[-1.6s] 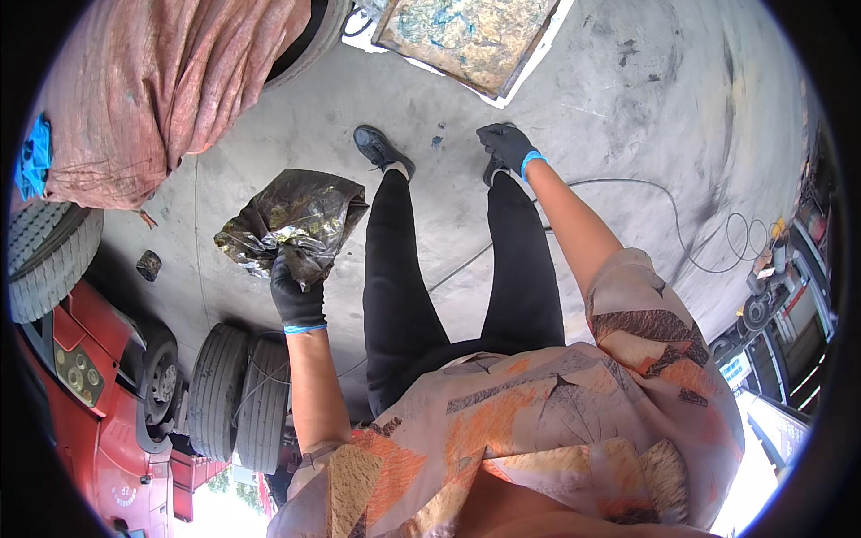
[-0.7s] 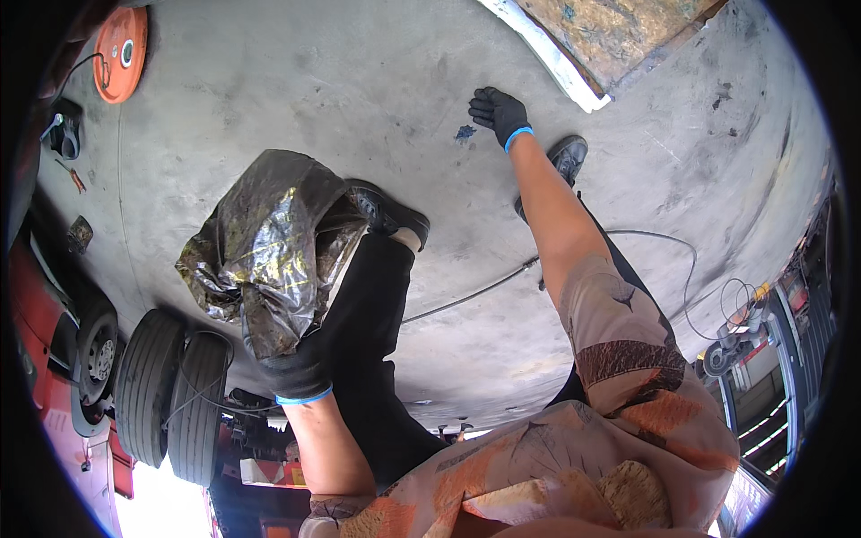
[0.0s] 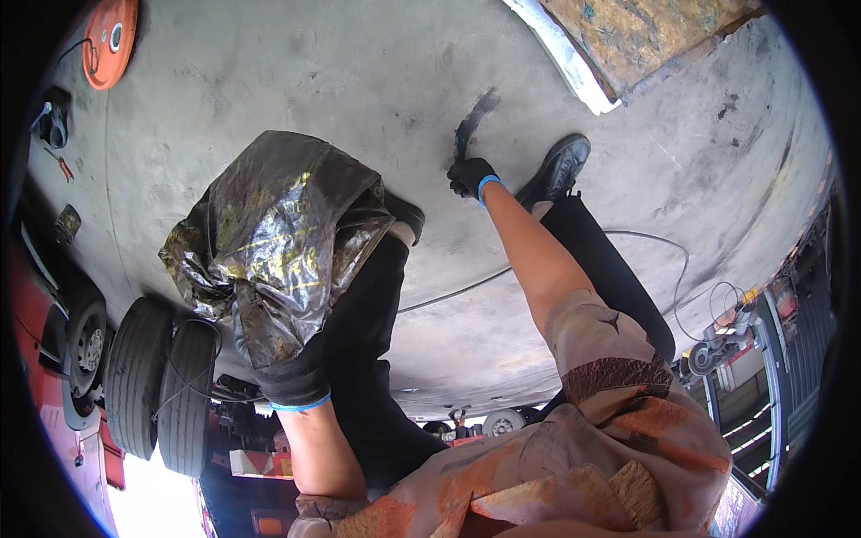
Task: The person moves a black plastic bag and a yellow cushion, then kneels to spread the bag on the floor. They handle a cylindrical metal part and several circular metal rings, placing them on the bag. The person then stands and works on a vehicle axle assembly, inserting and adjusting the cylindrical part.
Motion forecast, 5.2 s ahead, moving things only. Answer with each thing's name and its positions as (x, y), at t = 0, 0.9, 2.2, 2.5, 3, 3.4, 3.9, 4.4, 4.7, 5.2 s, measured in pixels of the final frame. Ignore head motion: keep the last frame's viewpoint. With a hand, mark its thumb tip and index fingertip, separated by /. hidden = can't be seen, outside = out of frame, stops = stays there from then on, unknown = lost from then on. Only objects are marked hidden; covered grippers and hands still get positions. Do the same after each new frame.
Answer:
black plastic bag: (278, 235) (293, 230) (214, 444) (139, 456) (86, 450) (81, 440) (71, 432) (77, 426) (81, 416) (94, 415)
left hand: (296, 292)/(261, 271) (305, 289)/(293, 270) (213, 451)/(211, 442) (141, 464)/(135, 450) (92, 457)/(88, 451) (86, 447)/(85, 442) (76, 438)/(75, 434) (78, 428)/(78, 426) (81, 418)/(81, 416) (90, 409)/(92, 409)
right hand: (449, 171)/(448, 178) (452, 233)/(457, 244) (745, 375)/(746, 330) unknown

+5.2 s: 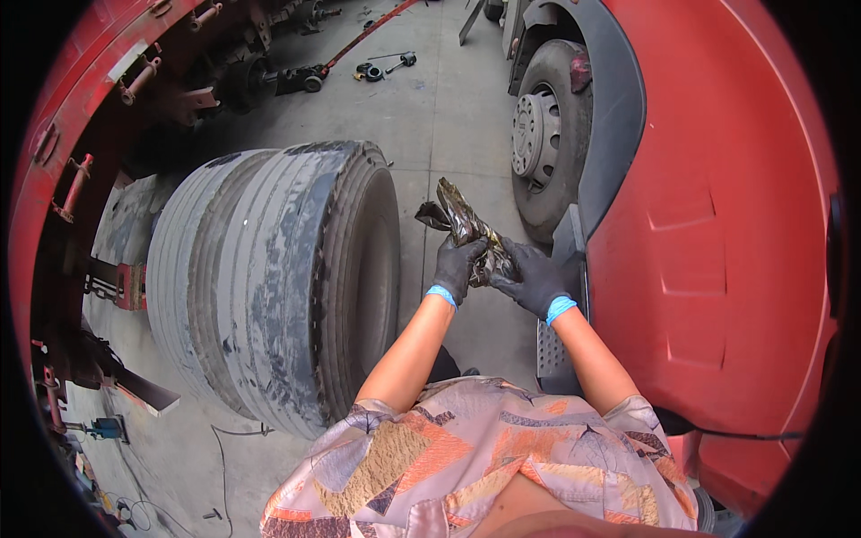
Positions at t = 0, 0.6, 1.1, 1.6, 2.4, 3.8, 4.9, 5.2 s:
black plastic bag: (467, 230) (473, 121) (456, 61) (441, 38) (412, 26) (357, 36) (360, 28) (372, 22)
left hand: (482, 243)/(481, 233) (491, 127)/(491, 125) (462, 56)/(466, 58) (434, 32)/(443, 33) (416, 24)/(417, 24) (355, 40)/(352, 41) (347, 36)/(341, 36) (371, 23)/(364, 19)
right hand: (495, 279)/(507, 240) (499, 146)/(501, 133) (478, 70)/(477, 71) (456, 40)/(453, 41) (422, 27)/(418, 30) (352, 30)/(349, 36) (366, 19)/(361, 22) (375, 22)/(371, 24)

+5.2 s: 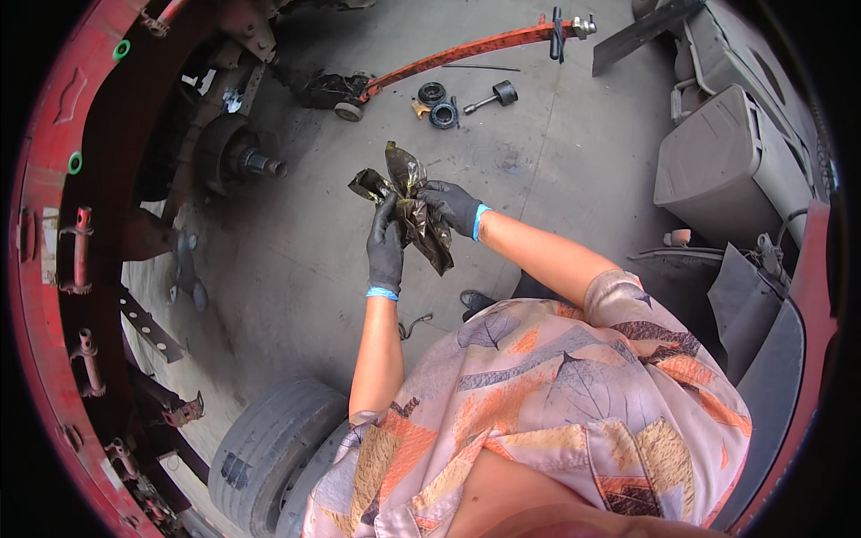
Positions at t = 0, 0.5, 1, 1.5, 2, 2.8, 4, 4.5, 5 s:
black plastic bag: (410, 204) (470, 181) (505, 169) (516, 174) (483, 154) (520, 142) (541, 141) (593, 139) (615, 224)
left hand: (402, 222)/(387, 195) (453, 197)/(443, 168) (509, 193)/(500, 187) (507, 184)/(506, 191) (484, 173)/(493, 176) (498, 172)/(502, 175) (545, 165)/(544, 168) (595, 175)/(589, 176) (590, 235)/(586, 234)
right hand: (420, 194)/(411, 192) (487, 163)/(475, 159) (521, 155)/(505, 153) (533, 154)/(516, 147) (522, 181)/(513, 159) (553, 150)/(544, 140) (572, 175)/(560, 169) (595, 175)/(586, 171) (593, 246)/(590, 239)

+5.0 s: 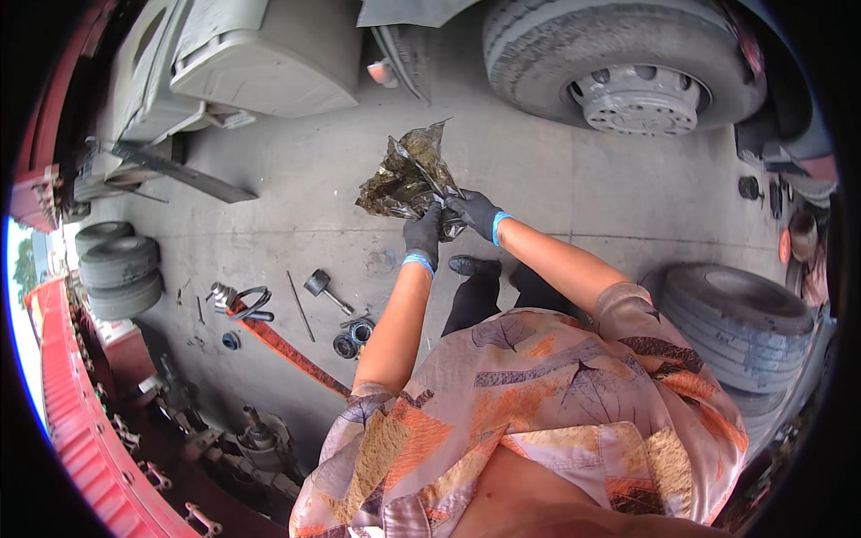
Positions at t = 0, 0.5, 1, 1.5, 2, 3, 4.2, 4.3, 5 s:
black plastic bag: (409, 178) (487, 178) (472, 182) (473, 175) (480, 169) (473, 156) (479, 164) (479, 163) (490, 159)
left hand: (434, 206)/(434, 206) (499, 204)/(496, 206) (478, 211)/(477, 210) (487, 204)/(485, 205) (493, 190)/(489, 192) (432, 161)/(434, 162) (461, 155)/(459, 142) (467, 157)/(467, 142) (486, 161)/(487, 153)
right hand: (444, 199)/(437, 201) (508, 203)/(503, 204) (487, 215)/(486, 208) (494, 207)/(488, 204) (500, 194)/(496, 193) (517, 152)/(513, 153) (521, 161)/(519, 158) (518, 162)/(517, 159) (493, 167)/(495, 157)

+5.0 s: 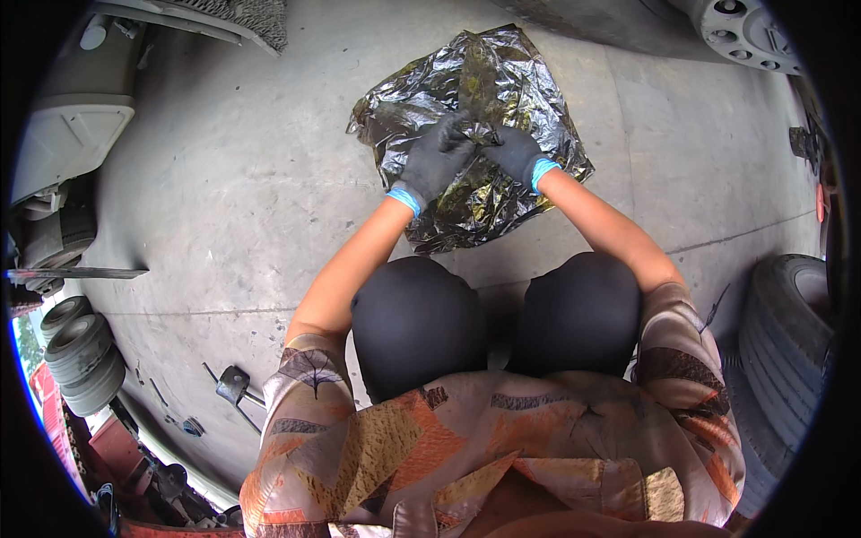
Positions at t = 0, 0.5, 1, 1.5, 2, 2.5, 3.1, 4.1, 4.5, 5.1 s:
black plastic bag: (471, 134) (474, 140) (478, 141) (489, 135) (493, 131) (393, 104) (422, 149) (445, 152) (434, 174) (429, 226)
left hand: (463, 141)/(461, 121) (399, 133)/(388, 126) (410, 130)/(386, 120) (472, 166)/(468, 150) (408, 106)/(414, 109) (244, 168)/(250, 164) (256, 232)/(261, 233) (281, 230)/(285, 233) (290, 274)/(296, 278) (343, 361)/(348, 355)
right hand: (480, 153)/(480, 129) (508, 134)/(515, 125) (510, 136)/(518, 135) (467, 139)/(457, 147) (485, 146)/(474, 134) (537, 114)/(528, 103) (593, 181)/(587, 172) (611, 173)/(609, 167) (607, 164)/(603, 158) (600, 102)/(591, 95)

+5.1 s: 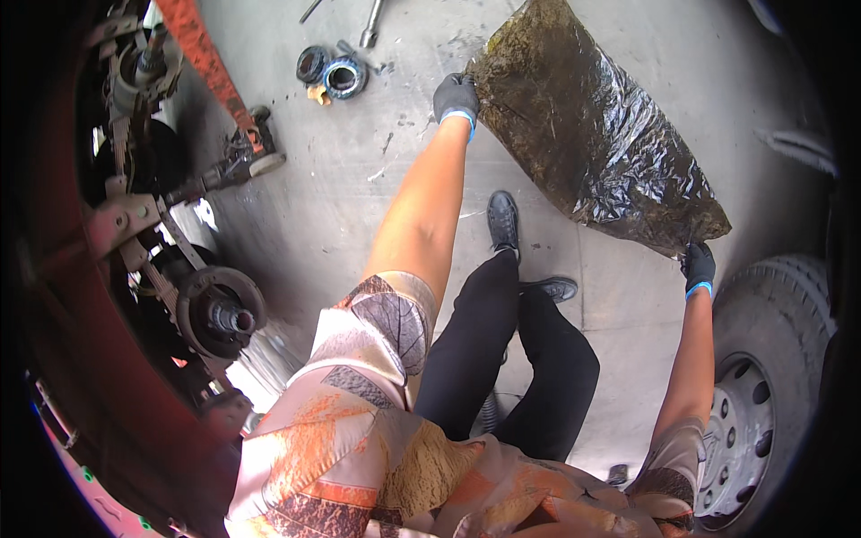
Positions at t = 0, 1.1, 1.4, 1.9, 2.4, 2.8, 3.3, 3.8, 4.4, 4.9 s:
black plastic bag: (592, 134) (563, 213) (580, 236) (583, 224) (587, 249) (588, 247) (574, 235) stops
left hand: (474, 79)/(471, 83) (471, 310)/(476, 307) (521, 339)/(525, 337) (548, 346)/(548, 339) (553, 362)/(549, 353) (568, 368)/(558, 359) (581, 380)/(571, 373) (562, 452)/(566, 455) (542, 504)/(546, 498) (549, 521)/(551, 519)
right hand: (692, 244)/(692, 238) (678, 180)/(671, 173) (676, 181)/(670, 171) (686, 175)/(680, 163) (673, 179)/(666, 162) (689, 163)/(687, 132) (726, 247)/(736, 219) (736, 388)/(738, 380) (733, 417)/(732, 415) (749, 411)/(748, 410)

